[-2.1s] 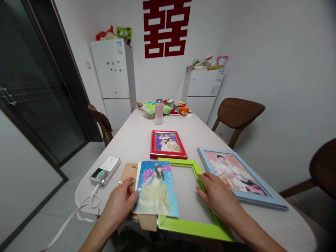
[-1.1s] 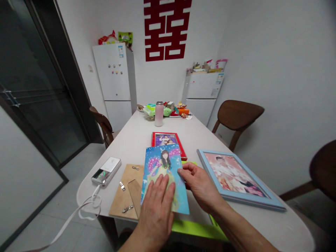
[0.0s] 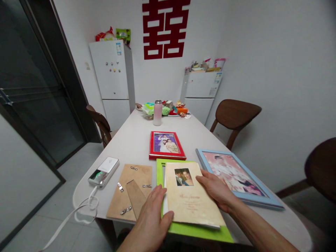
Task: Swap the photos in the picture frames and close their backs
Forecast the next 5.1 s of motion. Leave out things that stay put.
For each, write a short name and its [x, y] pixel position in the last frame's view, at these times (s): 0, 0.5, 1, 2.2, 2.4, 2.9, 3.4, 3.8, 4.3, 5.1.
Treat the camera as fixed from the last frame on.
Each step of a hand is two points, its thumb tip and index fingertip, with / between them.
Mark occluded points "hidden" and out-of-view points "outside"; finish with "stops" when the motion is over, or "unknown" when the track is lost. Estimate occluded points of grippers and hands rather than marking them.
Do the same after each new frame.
green picture frame: [187, 198] [187, 198] [187, 198] [187, 198] [187, 198] [188, 192] stops
photo of woman in yellow dress with cream card: [189, 193] [185, 190] [183, 186] hidden hidden hidden hidden hidden hidden hidden
brown backing board with stand: [131, 191] [131, 191] [134, 192] [188, 189] [188, 189] [189, 189] [189, 189] [189, 188] [187, 189] [186, 189]
left hand: [168, 213]/[165, 189] [182, 230]/[173, 200] [127, 226]/[130, 192] [180, 218]/[175, 198] [182, 220]/[177, 198] [189, 242]/[180, 205] [187, 241]/[179, 206] [185, 238]/[179, 206] [190, 239]/[181, 210] [185, 240]/[179, 215]
right hand: [194, 178]/[187, 169] [193, 174]/[190, 174] [167, 192]/[165, 181] [209, 219]/[193, 199] [208, 219]/[194, 200] [201, 185]/[197, 187] [198, 203]/[190, 200] [196, 225]/[185, 214] [174, 191]/[168, 190] [174, 162]/[174, 164]

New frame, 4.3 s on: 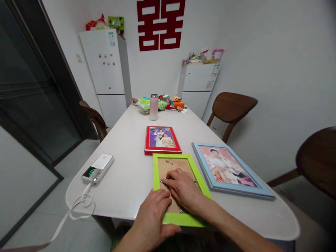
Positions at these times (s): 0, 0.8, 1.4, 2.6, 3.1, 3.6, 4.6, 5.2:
green picture frame: [180, 187] [180, 187] [183, 182] [224, 162] [225, 165] stops
brown backing board with stand: [179, 185] [179, 185] [187, 181] hidden hidden hidden hidden hidden
red picture frame: [162, 139] [162, 139] [162, 139] [162, 139] [161, 139] [158, 158] [170, 189] [169, 189]
purple wedding photo with cream card: [162, 139] [162, 139] [162, 139] [162, 139] [161, 137] [159, 155] hidden hidden
left hand: [183, 232]/[175, 204] [178, 233]/[172, 210] [188, 220]/[190, 210] [218, 185]/[210, 168] [163, 158]/[159, 155] [151, 163]/[150, 158] [195, 230]/[198, 212] [196, 233]/[197, 212]
right hand: [168, 186]/[162, 185] [169, 157]/[169, 159] [226, 178]/[219, 178] [245, 161]/[240, 158] [166, 154]/[165, 146] [161, 170]/[160, 160] [190, 187]/[184, 176] [183, 178]/[179, 177]

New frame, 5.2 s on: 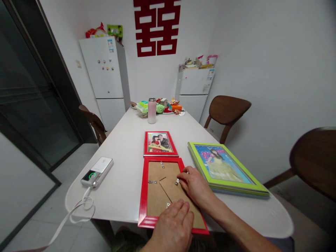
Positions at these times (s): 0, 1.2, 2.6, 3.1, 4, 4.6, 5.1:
red picture frame: [169, 190] [170, 190] [174, 191] [174, 191] [172, 190] [172, 183] [171, 185]
purple wedding photo with cream card: hidden hidden hidden [179, 193] [171, 188] [169, 180] [165, 179]
brown backing board with stand: [167, 188] [168, 187] [165, 182] [125, 184] [117, 191] stops
left hand: [194, 233]/[195, 212] [171, 232]/[162, 208] [154, 194]/[149, 176] [117, 181]/[118, 175] [159, 217]/[161, 195] [195, 222]/[178, 180] [185, 206]/[181, 178]
right hand: [182, 179]/[178, 179] [164, 167]/[161, 163] [176, 192]/[170, 173] [192, 193]/[192, 183] [186, 190]/[183, 178] [192, 178]/[193, 160] [189, 180]/[188, 159]

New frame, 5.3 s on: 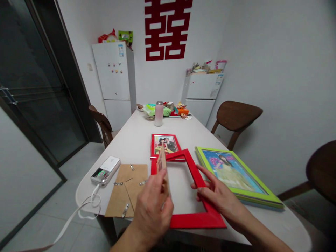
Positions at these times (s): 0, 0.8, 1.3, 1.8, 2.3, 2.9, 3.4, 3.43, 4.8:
purple wedding photo with cream card: [164, 175] [151, 186] [152, 169] [183, 187] [179, 187] [185, 174] [185, 174] [185, 174] hidden
brown backing board with stand: [129, 189] [129, 189] [129, 189] [129, 189] [129, 189] [130, 189] [162, 183] [165, 184] [179, 186]
left hand: [166, 195]/[166, 171] [139, 199]/[140, 182] [149, 187]/[151, 170] [161, 200]/[159, 180] [171, 215]/[170, 196] [118, 217]/[126, 193] [154, 212]/[155, 190] [158, 214]/[159, 191] [181, 234]/[172, 198]
right hand: [198, 186]/[197, 166] [175, 186]/[173, 175] [164, 169]/[160, 163] [190, 175]/[183, 165] [186, 174]/[186, 173] [133, 221]/[135, 192] [178, 212]/[170, 190] [183, 213]/[175, 191] [189, 207]/[180, 204]

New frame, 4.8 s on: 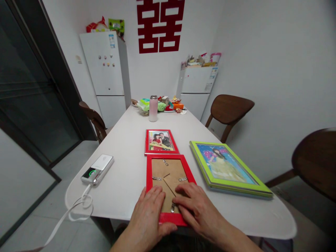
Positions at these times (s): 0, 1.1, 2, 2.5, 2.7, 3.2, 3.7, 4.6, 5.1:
red picture frame: [172, 186] [172, 188] [174, 188] [187, 171] [223, 153] [227, 160] stops
purple wedding photo with cream card: hidden hidden hidden [188, 170] [222, 151] [227, 159] stops
small red picture frame: [161, 141] [161, 141] [161, 141] [161, 141] [161, 141] [161, 141] [164, 141] [175, 180] [167, 159]
photo of couple in red dress and dark suit: [161, 141] [161, 141] [161, 141] [161, 141] [161, 141] [161, 141] [163, 140] [172, 177] hidden
left hand: [175, 230]/[166, 194] [173, 235]/[166, 206] [182, 230]/[180, 207] [204, 195]/[181, 176] [226, 176]/[203, 155] [220, 177]/[216, 167] [170, 158]/[166, 148] unknown
right hand: [182, 203]/[173, 201] [155, 178]/[155, 182] [180, 158]/[177, 161] [201, 178]/[191, 168] [239, 157]/[236, 147] [242, 157]/[237, 153] [202, 170]/[193, 162] [201, 193]/[197, 177] [181, 184]/[178, 171]

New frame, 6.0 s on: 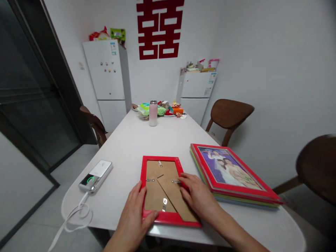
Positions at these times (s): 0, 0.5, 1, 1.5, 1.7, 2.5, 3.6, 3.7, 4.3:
small brown backing board with stand: [166, 186] [162, 183] [161, 183] [162, 182] [164, 181] [167, 180] [126, 184] [127, 184] [122, 186]
left hand: [151, 209]/[146, 187] [151, 200]/[146, 181] [151, 199]/[146, 180] [151, 198]/[146, 179] [153, 197]/[148, 178] [154, 194]/[150, 176] [115, 182]/[114, 173] [115, 183]/[114, 173] [184, 204]/[179, 175]
right hand: [181, 188]/[175, 182] [176, 175]/[173, 174] [162, 202]/[159, 204] [150, 174]/[150, 177] [159, 165]/[159, 166] [174, 188]/[170, 177] [189, 180]/[183, 169] [190, 179]/[184, 167] [183, 172]/[185, 157]

